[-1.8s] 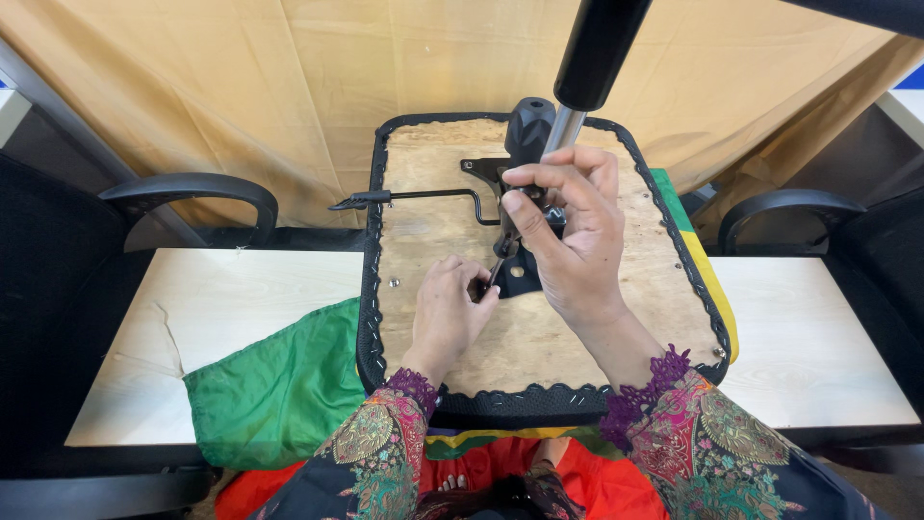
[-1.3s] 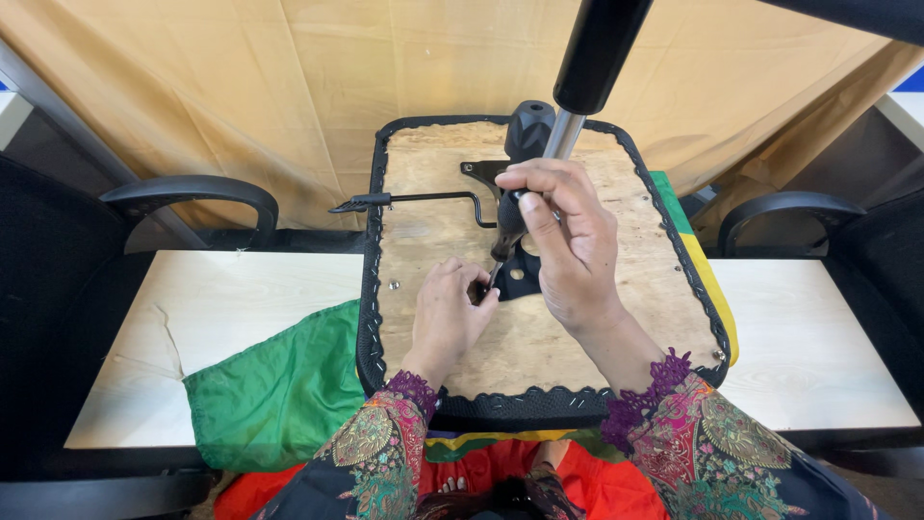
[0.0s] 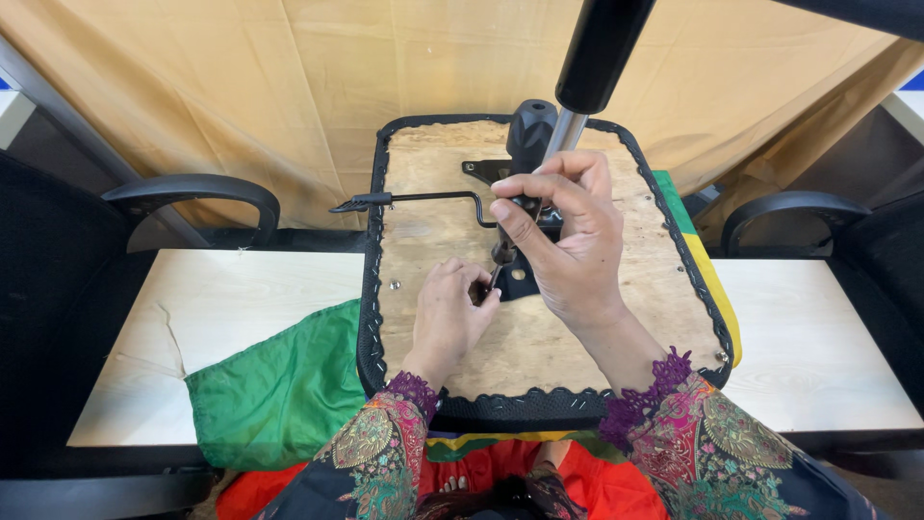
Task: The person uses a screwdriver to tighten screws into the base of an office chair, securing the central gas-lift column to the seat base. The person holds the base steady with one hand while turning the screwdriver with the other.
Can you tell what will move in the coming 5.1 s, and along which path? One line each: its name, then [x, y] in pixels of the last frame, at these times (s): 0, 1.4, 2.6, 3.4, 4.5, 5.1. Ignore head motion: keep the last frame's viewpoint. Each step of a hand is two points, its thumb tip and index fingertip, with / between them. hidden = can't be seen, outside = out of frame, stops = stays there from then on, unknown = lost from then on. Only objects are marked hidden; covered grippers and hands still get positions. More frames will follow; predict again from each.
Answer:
right hand: [496, 206]/[501, 188] [539, 197]/[515, 185] [519, 202]/[499, 189] [482, 220]/[494, 197] [509, 211]/[507, 194] [500, 213]/[506, 190]

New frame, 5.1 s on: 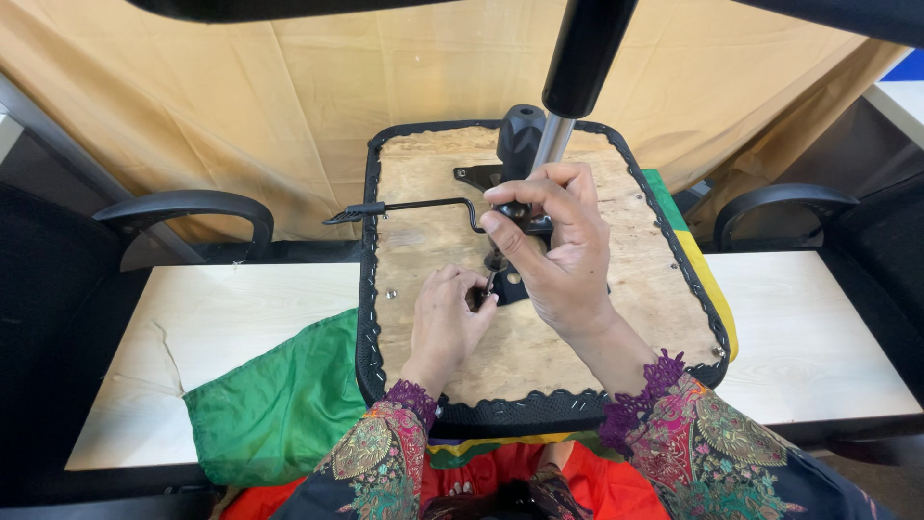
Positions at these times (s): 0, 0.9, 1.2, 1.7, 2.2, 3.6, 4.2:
left hand: [492, 299]/[484, 288] [492, 298]/[484, 288] [492, 299]/[484, 288] [504, 306]/[488, 284] [510, 315]/[485, 278] [505, 309]/[486, 278] [503, 306]/[486, 277]
right hand: [488, 218]/[493, 195] [518, 204]/[492, 197] [492, 211]/[490, 199] [501, 201]/[499, 180] [525, 176]/[511, 167] [502, 189]/[489, 171] [496, 202]/[487, 189]

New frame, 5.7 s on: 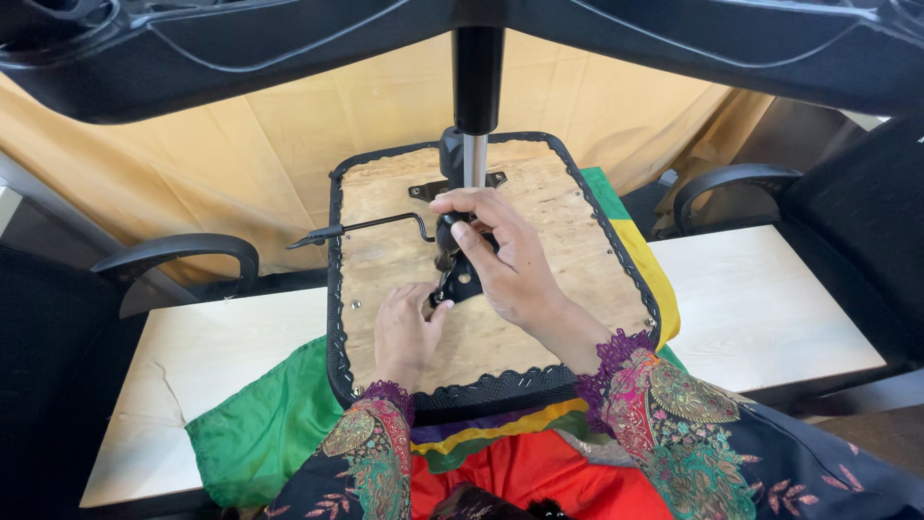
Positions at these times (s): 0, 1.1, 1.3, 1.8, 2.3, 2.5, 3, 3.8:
black-handled screwdriver: [445, 256] [439, 256] [450, 252] [590, 189] [598, 237] stops
right hand: [457, 228]/[438, 210] [437, 254]/[419, 218] [449, 247]/[439, 204] [628, 177]/[658, 163] [606, 271]/[621, 264] [594, 281]/[606, 267] [587, 280]/[596, 266] [587, 280]/[593, 268]

